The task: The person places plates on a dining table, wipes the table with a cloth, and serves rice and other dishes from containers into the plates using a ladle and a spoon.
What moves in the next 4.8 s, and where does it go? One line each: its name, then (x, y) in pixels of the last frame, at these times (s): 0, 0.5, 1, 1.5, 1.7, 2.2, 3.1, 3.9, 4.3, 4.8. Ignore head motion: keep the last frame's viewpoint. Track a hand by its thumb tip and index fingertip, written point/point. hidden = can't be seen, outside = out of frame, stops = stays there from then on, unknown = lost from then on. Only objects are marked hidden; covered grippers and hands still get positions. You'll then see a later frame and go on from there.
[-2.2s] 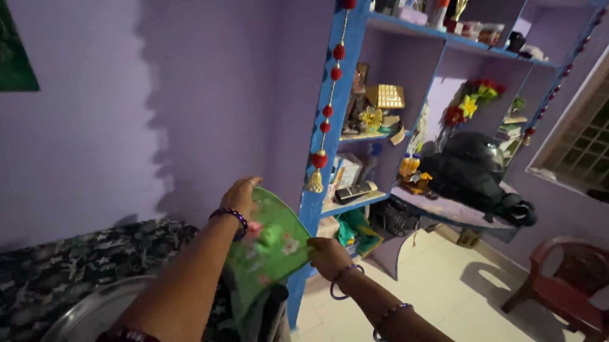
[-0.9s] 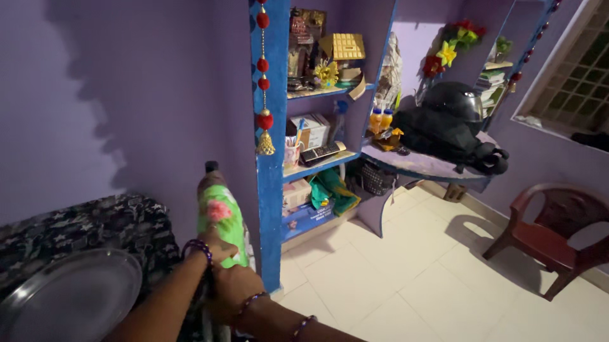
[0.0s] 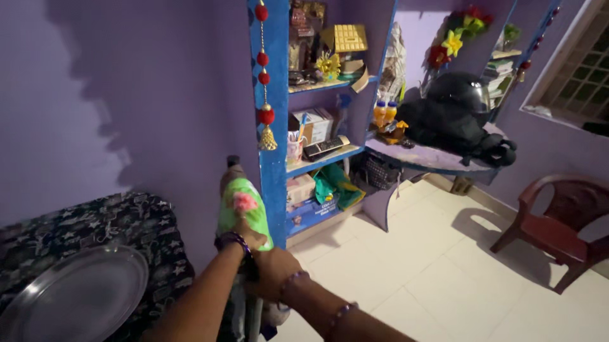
dark dining chair: (243, 258) (238, 261) (236, 252) (246, 249) (252, 248) (248, 258) (242, 259) stops
left hand: (269, 225)/(246, 203) (257, 234)/(235, 216) (247, 229)/(231, 219) (259, 218)/(247, 213) (267, 222)/(242, 208) (262, 221)/(233, 208) (180, 246)/(147, 253) outside outside outside
right hand: (251, 286)/(254, 266) (229, 293)/(259, 256) (233, 286)/(249, 263) (260, 280)/(266, 264) (265, 279)/(273, 261) (271, 276)/(282, 245) (257, 236)/(254, 212) outside outside outside

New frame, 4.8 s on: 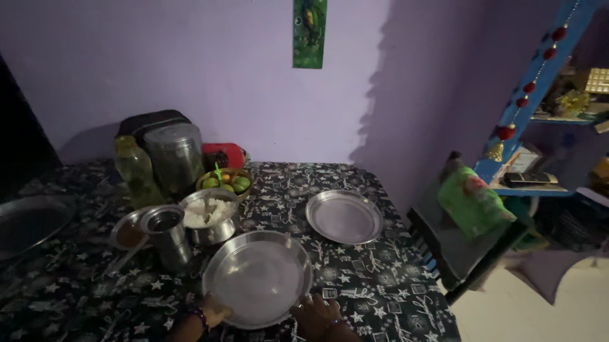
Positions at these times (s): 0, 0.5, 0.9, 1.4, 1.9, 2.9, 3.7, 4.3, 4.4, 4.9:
deep round steel plate: (257, 278) (279, 289) (288, 291) (297, 284) stops
small steel tumbler: (164, 224) (164, 224) (164, 224) (164, 224) (164, 224) (164, 224) (172, 220) (171, 219) (163, 213) (167, 189)
wide-rimmed steel tumbler: (169, 238) (169, 238) (169, 238) (169, 238) (169, 238) (169, 238) (181, 242) (186, 244) (185, 243) (187, 225)
left hand: (237, 310)/(233, 291) (246, 324)/(245, 315) (238, 337)/(239, 323) (219, 296)/(217, 264) (183, 272)/(174, 238) (164, 237)/(158, 208) (187, 252)/(177, 219) (186, 255)/(177, 233) (184, 253)/(176, 232) (165, 204)/(152, 182)
right hand: (301, 327)/(292, 311) outside/(313, 336) outside/(320, 341) (327, 311)/(313, 289) (302, 284)/(294, 261) (202, 240)/(201, 216) (166, 240)/(172, 236) (165, 236)/(177, 228) (167, 226)/(171, 219) (181, 193)/(180, 185)

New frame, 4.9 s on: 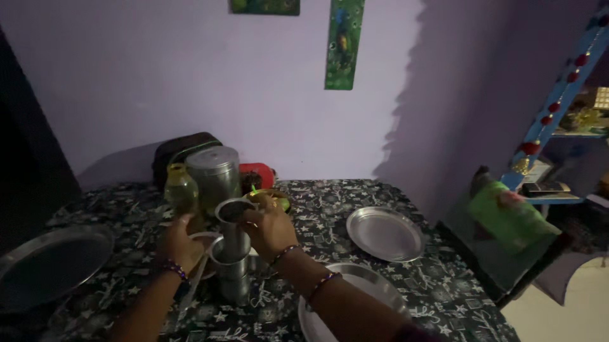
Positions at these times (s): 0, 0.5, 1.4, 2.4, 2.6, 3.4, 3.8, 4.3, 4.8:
small steel tumbler: (235, 222) (319, 208) (340, 214) (335, 217) (339, 216) stops
left hand: (211, 235)/(194, 213) (290, 190)/(286, 190) (333, 222)/(319, 209) (331, 236)/(322, 214) (331, 236)/(327, 213) (285, 212)/(285, 196) (249, 227)/(245, 208) (219, 246)/(219, 227) (224, 261)/(220, 228)
right hand: (243, 225)/(241, 216) (319, 208)/(313, 201) (349, 228)/(342, 219) (336, 237)/(340, 215) (339, 239)/(342, 212) (319, 221)/(323, 185) (287, 234)/(287, 196) (249, 256)/(249, 220) (227, 273)/(233, 230)

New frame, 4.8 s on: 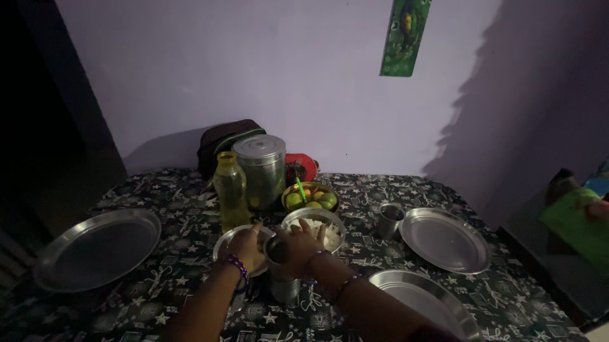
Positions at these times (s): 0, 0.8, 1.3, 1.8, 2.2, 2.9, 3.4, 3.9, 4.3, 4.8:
wide-rimmed steel tumbler: (283, 258) (282, 237) (302, 222) (363, 200) (394, 212) (377, 226) (372, 237) (371, 237) (378, 233) (389, 242)
left hand: (265, 256)/(260, 221) (269, 263)/(263, 253) (261, 221)/(263, 207) (332, 186)/(320, 192) (367, 202)/(353, 212) (367, 234)/(354, 227) (359, 248)/(357, 244) (364, 245)/(357, 244) (355, 244)/(344, 239) (351, 238)/(346, 228)
right hand: (272, 271)/(277, 225) (270, 254)/(287, 207) (295, 234)/(306, 184) (356, 213)/(367, 170) (387, 223)/(395, 184) (381, 238)/(386, 209) (376, 249)/(380, 219) (370, 251)/(378, 216) (374, 247)/(380, 209) (365, 243)/(378, 201)

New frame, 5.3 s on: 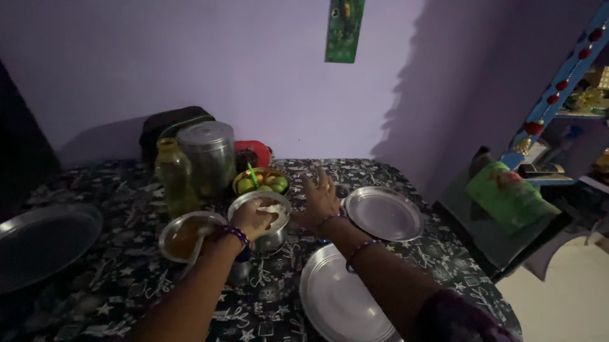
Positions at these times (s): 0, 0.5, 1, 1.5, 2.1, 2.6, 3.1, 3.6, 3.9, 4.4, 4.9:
steel tumbler: (238, 270) (238, 270) (238, 270) (238, 270) (238, 270) (231, 262) (235, 260) (232, 259) (240, 260) (262, 266) (236, 233)
left hand: (274, 217)/(276, 204) (243, 220)/(238, 207) (228, 222)/(217, 209) (212, 218)/(203, 204) (192, 217)/(188, 203) (185, 226)/(183, 214) (171, 229)/(166, 216) (180, 227)/(178, 214) (184, 227)/(182, 214) (181, 232)/(179, 218) (144, 203)/(148, 191)
right hand: (290, 219)/(301, 174) (262, 225)/(269, 180) (262, 234)/(267, 188) (246, 239)/(253, 200) (233, 245)/(247, 208) (211, 265)/(221, 239) (221, 264)/(223, 258) (220, 268)/(221, 252) (229, 262)/(238, 251) (263, 271)/(271, 267) (241, 227)/(247, 223)

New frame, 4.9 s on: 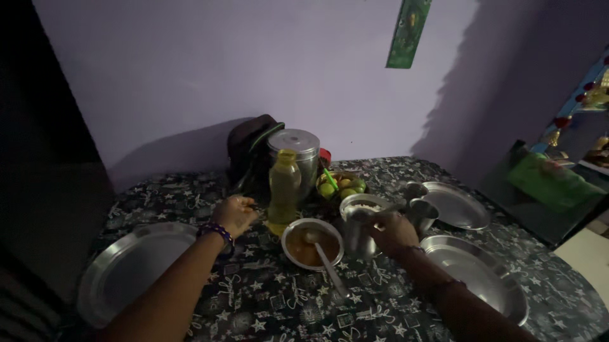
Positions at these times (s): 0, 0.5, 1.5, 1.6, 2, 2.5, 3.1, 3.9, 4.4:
steel tumbler: (360, 234) (255, 228) (228, 242) stops
steel pot of rice: (366, 213) (366, 213) (366, 213) (366, 213) (366, 213) (366, 213) (366, 213) (361, 222) (361, 227)
left hand: (257, 214)/(250, 202) (234, 222)/(232, 219) (216, 260)/(219, 245) (220, 260)/(222, 248) (206, 251)/(195, 240) (261, 216)/(243, 215) (335, 215)/(329, 211) (323, 226)/(322, 222) (322, 229)/(319, 228)
right hand: (367, 227)/(367, 223) (265, 230)/(270, 222) (234, 247)/(239, 247) (233, 247)/(238, 246) (240, 238)/(241, 230) (321, 225)/(321, 207) (402, 200)/(406, 199) (387, 217)/(386, 213) (387, 223)/(384, 218)

